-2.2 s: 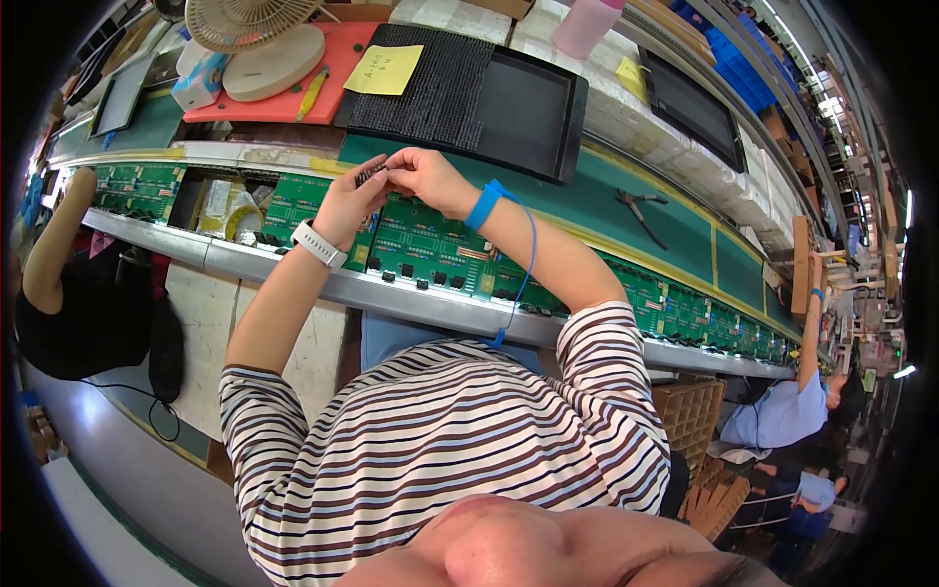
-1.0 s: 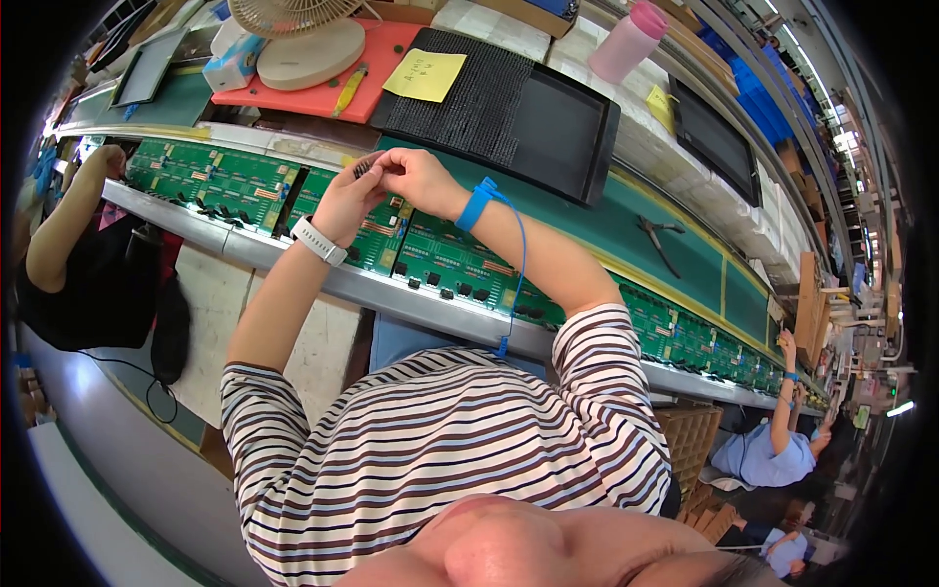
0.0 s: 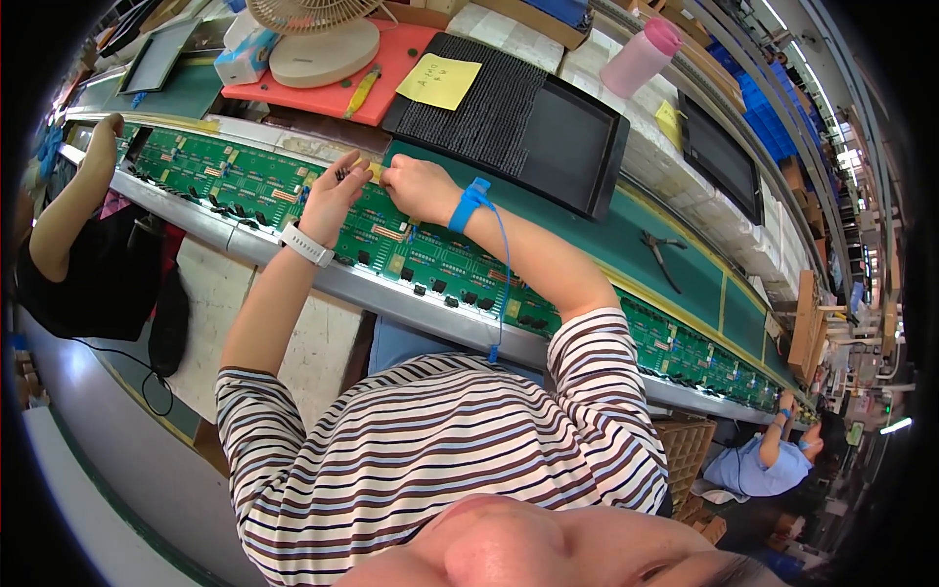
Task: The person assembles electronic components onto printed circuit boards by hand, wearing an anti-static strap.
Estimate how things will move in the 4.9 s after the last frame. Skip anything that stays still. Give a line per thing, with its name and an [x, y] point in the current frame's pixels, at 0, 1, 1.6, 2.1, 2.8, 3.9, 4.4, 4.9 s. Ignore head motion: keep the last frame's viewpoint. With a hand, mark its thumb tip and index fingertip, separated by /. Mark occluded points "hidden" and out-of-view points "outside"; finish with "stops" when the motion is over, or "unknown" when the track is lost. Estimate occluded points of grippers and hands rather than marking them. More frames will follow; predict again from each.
stack of small black components: [342, 173] [333, 170] [366, 173] [375, 166] hidden hidden hidden hidden
left hand: [359, 168]/[357, 155] [348, 163]/[349, 150] [356, 159]/[356, 144] [316, 189]/[277, 156] [313, 199]/[280, 174] [306, 193]/[286, 173] [355, 225]/[337, 198] [428, 265]/[405, 225]
right hand: [392, 189]/[389, 185] [385, 178]/[379, 181] [362, 190]/[362, 173] [375, 162]/[368, 165] [368, 174]/[365, 177] [494, 151]/[509, 127] [483, 173]/[491, 133] [504, 171]/[513, 121]

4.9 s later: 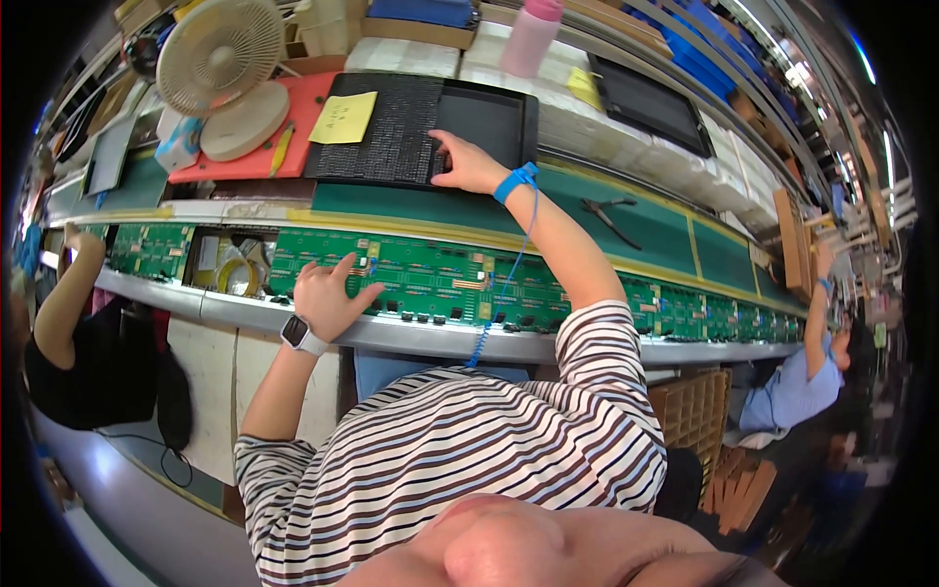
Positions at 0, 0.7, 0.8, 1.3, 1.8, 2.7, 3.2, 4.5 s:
stack of small black components: [440, 160] [380, 196] [371, 202] [322, 215] [323, 220] [354, 227] [370, 226] [354, 231]
left hand: [378, 288]/[351, 257] [388, 232]/[359, 193] [370, 231]/[358, 191] [336, 215]/[337, 208] [334, 215]/[340, 211] [372, 227]/[374, 226] [388, 226]/[390, 225] [372, 230]/[372, 231]
right hand: [434, 183]/[431, 134] [378, 216]/[367, 168] [359, 222]/[356, 172] [337, 226]/[339, 186] [354, 209]/[354, 203] [419, 231]/[411, 233] [393, 235]/[393, 222] [392, 238]/[390, 232]

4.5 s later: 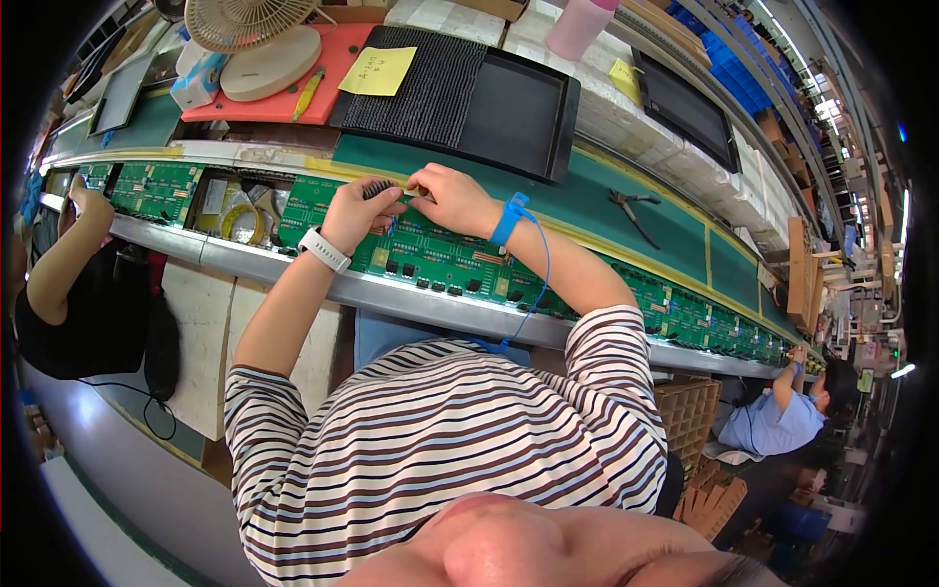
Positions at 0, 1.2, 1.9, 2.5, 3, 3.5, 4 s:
stack of small black components: [377, 188] [358, 182] [321, 177] [315, 175] [333, 172] [309, 177] [306, 176]
left hand: [397, 189]/[396, 190] [379, 183]/[380, 183] [340, 171]/[345, 174] [330, 171]/[337, 170] [344, 169]/[349, 166] [325, 171]/[329, 171] [322, 170]/[325, 168]
right hand: [417, 201]/[415, 194] [412, 193]/[406, 192] [373, 172]/[368, 170] [374, 187]/[369, 185] [345, 185]/[349, 173] [361, 170]/[356, 171] [359, 178]/[357, 179]

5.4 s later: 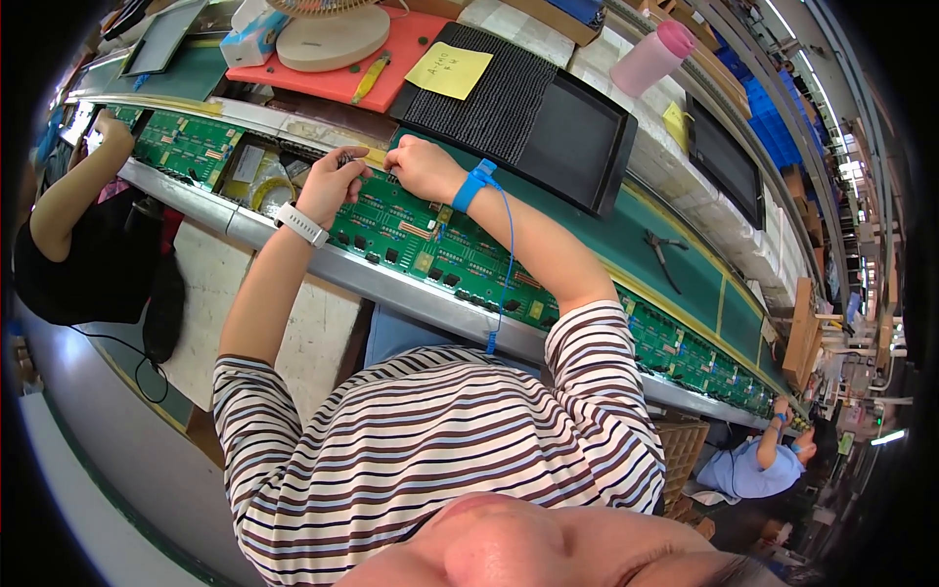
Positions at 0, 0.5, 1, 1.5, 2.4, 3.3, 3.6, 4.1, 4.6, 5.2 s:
stack of small black components: [346, 158] [354, 156] [358, 154] [334, 157] [344, 147] [335, 148] [331, 150] [318, 151] [319, 150] hidden
left hand: [362, 161]/[368, 152] [368, 154]/[373, 145] [371, 154]/[377, 143] [351, 153]/[347, 137] [347, 149]/[349, 137] [340, 142]/[343, 129] [339, 142]/[341, 129] [324, 146]/[321, 136] [326, 145]/[325, 133] [308, 129]/[287, 103]
right hand: [396, 169]/[387, 169] [381, 178]/[385, 165] [377, 163]/[376, 156] [386, 157]/[377, 157] [361, 152]/[358, 147] [343, 167]/[343, 156] [334, 158]/[334, 154] [359, 152]/[351, 154] [352, 155]/[349, 156] [336, 153]/[339, 151]

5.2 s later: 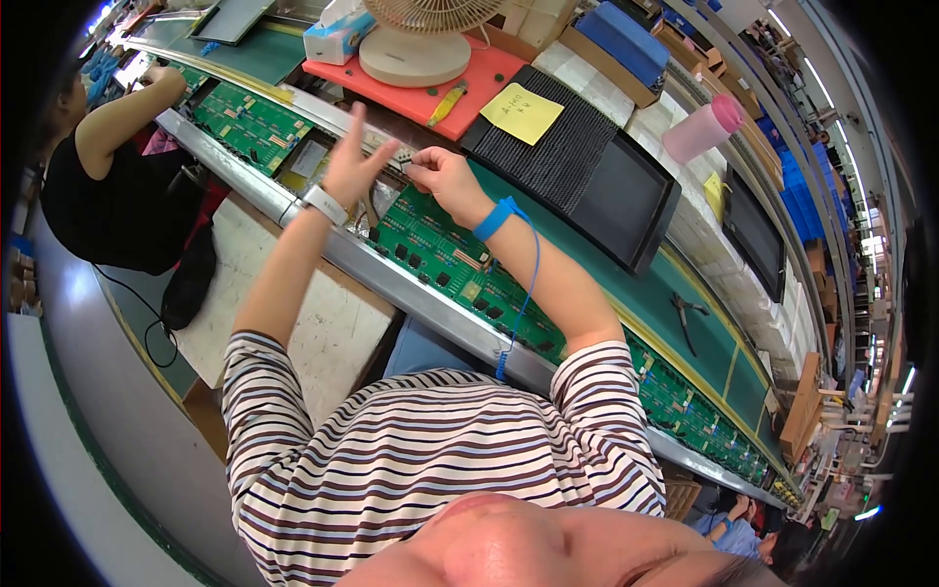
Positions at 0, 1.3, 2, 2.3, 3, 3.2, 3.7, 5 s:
green printed circuit board: [251, 126] [354, 187] [378, 201] [377, 204] [454, 232] stops
left hand: [381, 140]/[363, 109] [385, 200]/[373, 186] [418, 223]/[403, 209] [414, 225]/[400, 211] [396, 209]/[385, 190] [399, 212]/[383, 192] [404, 200]/[384, 191] [442, 285]/[431, 243]
right hand: [406, 170]/[408, 168] [403, 150]/[397, 152] [418, 169]/[414, 170] [413, 171]/[410, 171] [433, 260]/[433, 249] [515, 327]/[513, 318] [562, 362]/[569, 359] [637, 176]/[641, 163]

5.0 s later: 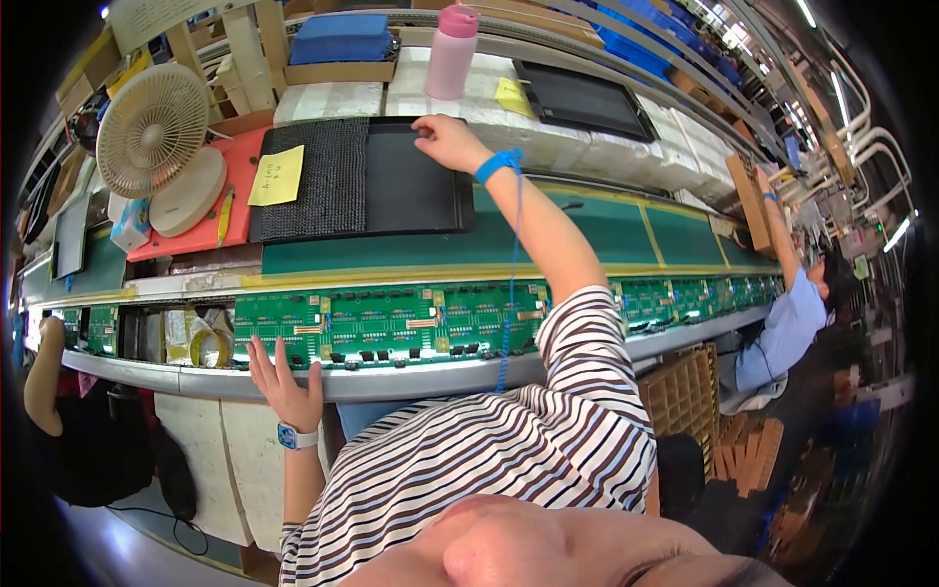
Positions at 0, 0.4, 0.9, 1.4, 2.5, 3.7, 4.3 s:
stack of small black components: hidden [374, 133] [371, 131] [376, 139] [376, 142] [277, 270] [247, 294]
right hand: [419, 141]/[417, 127] [364, 131]/[367, 111] [367, 137]/[369, 117] [379, 146]/[370, 130] [381, 149]/[376, 130] [275, 302]/[271, 265] [271, 303]/[247, 270]

